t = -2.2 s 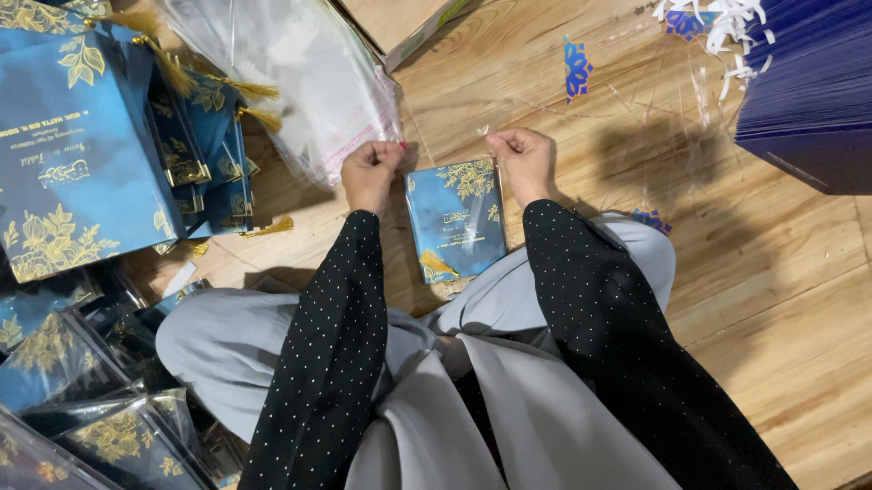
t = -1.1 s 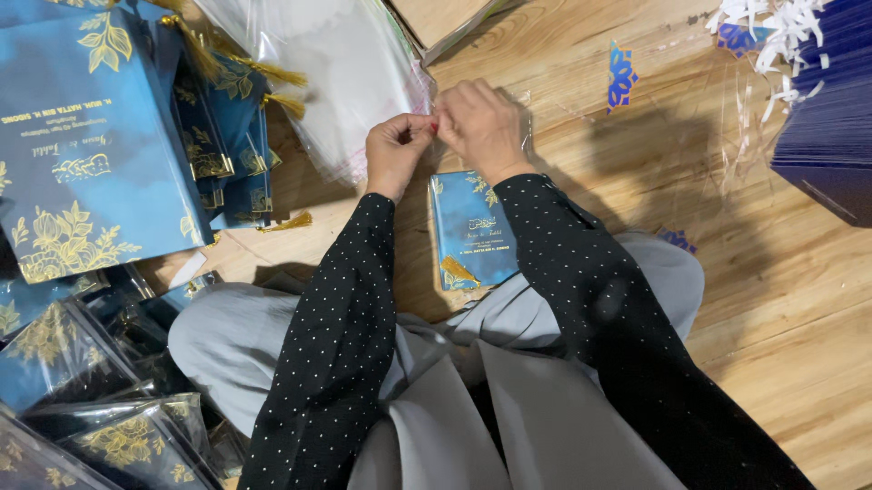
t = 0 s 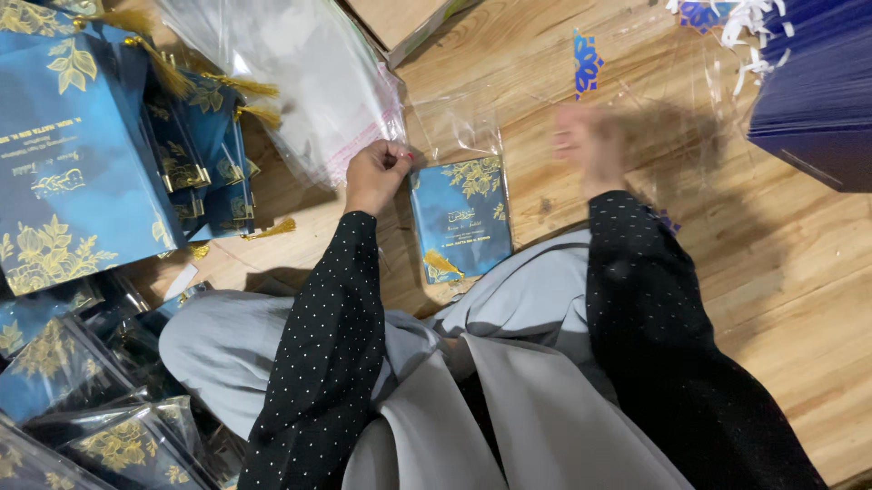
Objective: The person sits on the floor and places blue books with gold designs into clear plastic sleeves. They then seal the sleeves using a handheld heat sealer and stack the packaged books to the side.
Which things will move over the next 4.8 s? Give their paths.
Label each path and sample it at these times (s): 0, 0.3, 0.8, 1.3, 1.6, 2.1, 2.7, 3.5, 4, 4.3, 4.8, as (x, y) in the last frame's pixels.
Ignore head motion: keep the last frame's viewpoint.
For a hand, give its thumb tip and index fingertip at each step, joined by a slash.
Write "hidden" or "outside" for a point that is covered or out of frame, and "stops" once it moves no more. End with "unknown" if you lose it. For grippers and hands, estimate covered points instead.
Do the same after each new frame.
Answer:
blue book in clear sleeve: (461, 219) (463, 226) (464, 233) (462, 229) (463, 225) (466, 222) (465, 223) (463, 222) (464, 219) (471, 201) (367, 166)
left hand: (413, 161)/(411, 157) (425, 169)/(425, 166) (426, 184)/(422, 181) (418, 174)/(411, 171) (419, 175)/(413, 164) (417, 149)/(409, 140) (418, 230)/(415, 226) (429, 233)/(429, 232) (432, 244)/(419, 233) (439, 228)/(421, 210) (283, 213)/(279, 212)
right hand: (564, 120)/(567, 110) (493, 150)/(495, 146) (496, 169)/(493, 162) (494, 154)/(495, 154) (501, 146)/(499, 145) (497, 124)/(503, 113) (521, 206)/(525, 203) (515, 214)/(505, 212) (501, 216)/(509, 206) (507, 206)/(521, 184) (525, 189)/(522, 176)

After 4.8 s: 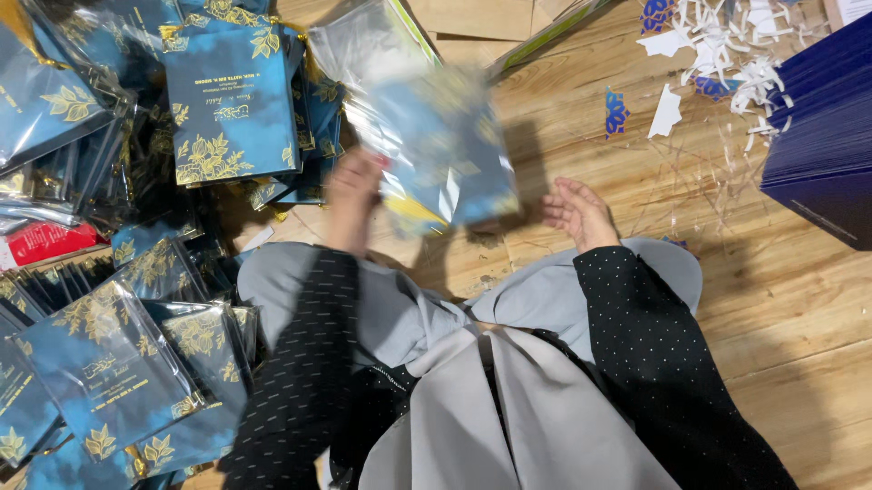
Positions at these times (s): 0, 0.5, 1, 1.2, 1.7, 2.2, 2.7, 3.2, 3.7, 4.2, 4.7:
blue book in clear sleeve: (436, 147) (34, 368) (31, 356) (39, 358) (31, 359) (47, 366) stops
clear plastic sleeve: hidden hidden hidden hidden hidden hidden (390, 87) (402, 88) (441, 158) (481, 198) (479, 194)
left hand: (374, 157)/(371, 157) (42, 339)/(10, 333) (69, 368)/(16, 360) (72, 366)/(22, 360) (70, 369)/(19, 361) (59, 354)/outside (481, 180)/(477, 154) (424, 131)/(414, 113) (480, 169)/(473, 174) (478, 237)/(460, 199) (496, 230)/(472, 191)
right hand: (560, 186)/(558, 180) (555, 185)/(552, 180) (534, 209)/(535, 204) (529, 223)/(530, 218) (525, 228)/(526, 223) (526, 228)/(527, 223) (526, 225)/(527, 217) (522, 220)/(523, 214) (487, 232)/(506, 192) (527, 207)/(526, 204) (517, 199)/(517, 199)

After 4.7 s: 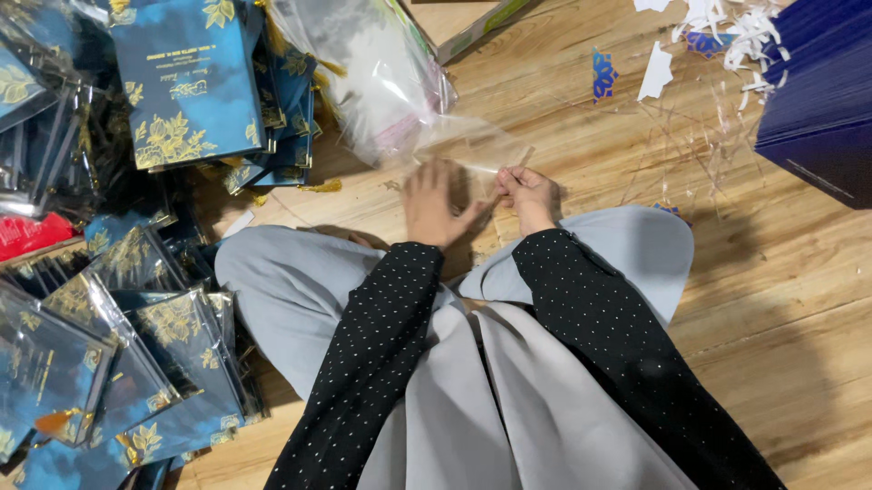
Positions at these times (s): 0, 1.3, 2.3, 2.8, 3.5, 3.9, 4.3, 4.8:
blue book with gold flowers: (187, 83) (187, 83) (307, 96) (484, 225) (458, 250) (447, 273) (554, 172) (504, 237)
clear plastic sleeve: (461, 166) (446, 169) (435, 170) (436, 161) (437, 146) (437, 146) (442, 154) (444, 133)
left hand: (479, 202)/(453, 163) (409, 142)/(363, 105) (288, 147)/(316, 113) (492, 197)/(512, 162) (450, 276)/(447, 233) (438, 259)/(439, 249) (454, 193)/(445, 182) (449, 191)/(446, 191)
right hand: (502, 170)/(503, 170) (514, 167)/(529, 158) (505, 178)/(500, 153) (505, 234)/(496, 223) (485, 243)/(477, 229) (468, 260)/(459, 249) (578, 161)/(574, 157) (507, 198)/(504, 191)

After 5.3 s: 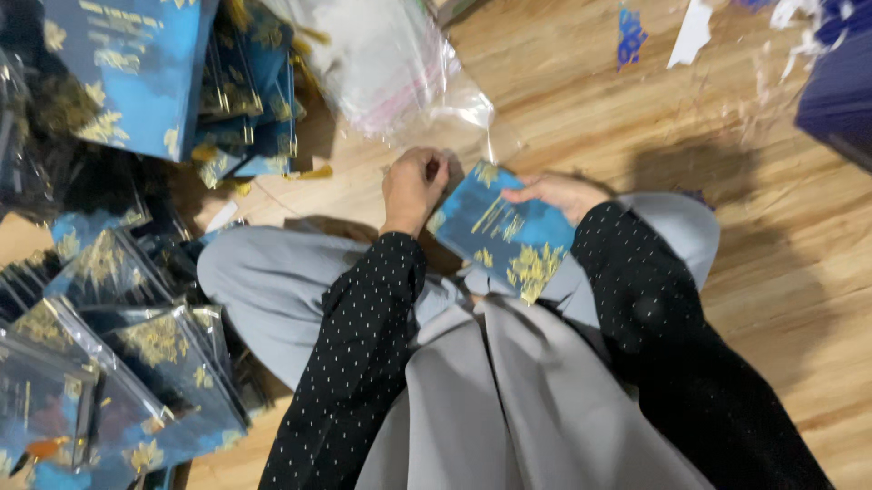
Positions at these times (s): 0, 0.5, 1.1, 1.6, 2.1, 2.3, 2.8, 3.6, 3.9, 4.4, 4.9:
blue book with gold flowers: (504, 231) (518, 204) (563, 188) (544, 189) (557, 183) (540, 197) (570, 176) (535, 179) (534, 164) (519, 177) (501, 175)
clear plastic sleeve: (452, 125) (464, 111) (455, 110) (473, 104) (468, 105) (475, 109) (466, 107) (490, 93) (502, 75) (490, 82) (462, 78)
left hand: (444, 162)/(441, 162) (450, 153)/(444, 151) (464, 166)/(459, 163) (458, 150)/(456, 151) (462, 159)/(459, 158) (461, 157)/(456, 159) (462, 168)/(454, 158) (463, 138)/(459, 141) (472, 120)/(466, 123) (468, 140)/(463, 139) (473, 89)/(500, 71)
right hand: (497, 197)/(493, 188) (532, 168)/(528, 160) (593, 155)/(588, 145) (560, 157)/(563, 155) (575, 152)/(578, 149) (558, 161)/(561, 160) (594, 147)/(592, 143) (552, 154)/(559, 155) (539, 139)/(548, 146) (515, 150)/(518, 151) (508, 155)/(516, 161)

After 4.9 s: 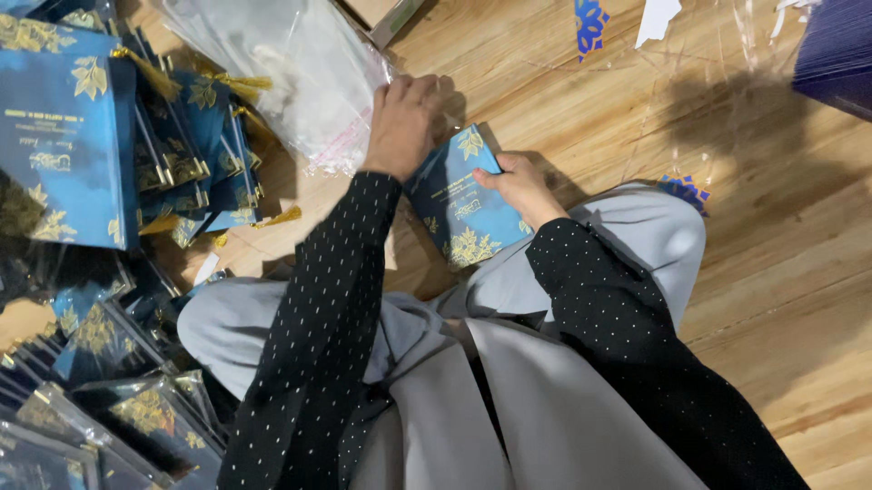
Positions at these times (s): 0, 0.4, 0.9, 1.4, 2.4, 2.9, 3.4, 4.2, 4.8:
blue book with gold flowers: (466, 199) (457, 198) (448, 195) (453, 206) (454, 217) (457, 219) (458, 222) (449, 216) (454, 221)
clear plastic sleeve: (402, 116) (382, 131) (372, 124) (374, 116) (379, 127) (380, 128) (380, 130) (369, 122) (375, 127)
left hand: (422, 117)/(447, 94) (441, 122)/(429, 119) (445, 118)/(435, 133) (462, 134)/(466, 133) (442, 135)/(467, 133) (447, 141)/(467, 135) (456, 149)/(475, 147) (439, 141)/(446, 147) (460, 149)/(457, 150)
right hand: (473, 174)/(483, 179) (469, 172)/(469, 178) (464, 172)/(458, 174) (458, 186)/(460, 181) (460, 191)/(485, 195) (462, 193)/(476, 201) (458, 194)/(460, 199) stops

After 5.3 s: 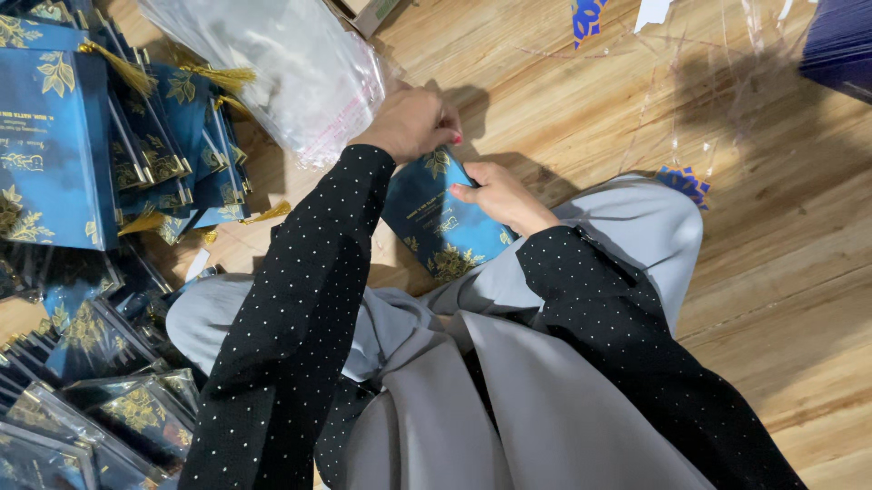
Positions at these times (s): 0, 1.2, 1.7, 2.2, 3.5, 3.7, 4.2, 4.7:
blue book with gold flowers: (444, 218) (455, 222) (437, 217) (437, 217) (437, 217) (437, 217) (450, 201) (457, 206)
clear plastic sleeve: (365, 120) (377, 128) (369, 127) (394, 115) (394, 115) (406, 115) (399, 109) (410, 112)
left hand: (457, 139)/(453, 142) (464, 145)/(475, 109) (335, 190)/(311, 183) (329, 198)/(318, 185) outside (258, 312)/(269, 272) (372, 173)/(366, 176) (392, 186)/(387, 180)
right hand: (451, 191)/(450, 194) (454, 179)/(463, 178) (611, 1)/(530, 25) outside (480, 138)/(478, 114) (463, 127)/(461, 121) (469, 133)/(471, 130) (482, 142)/(482, 142)

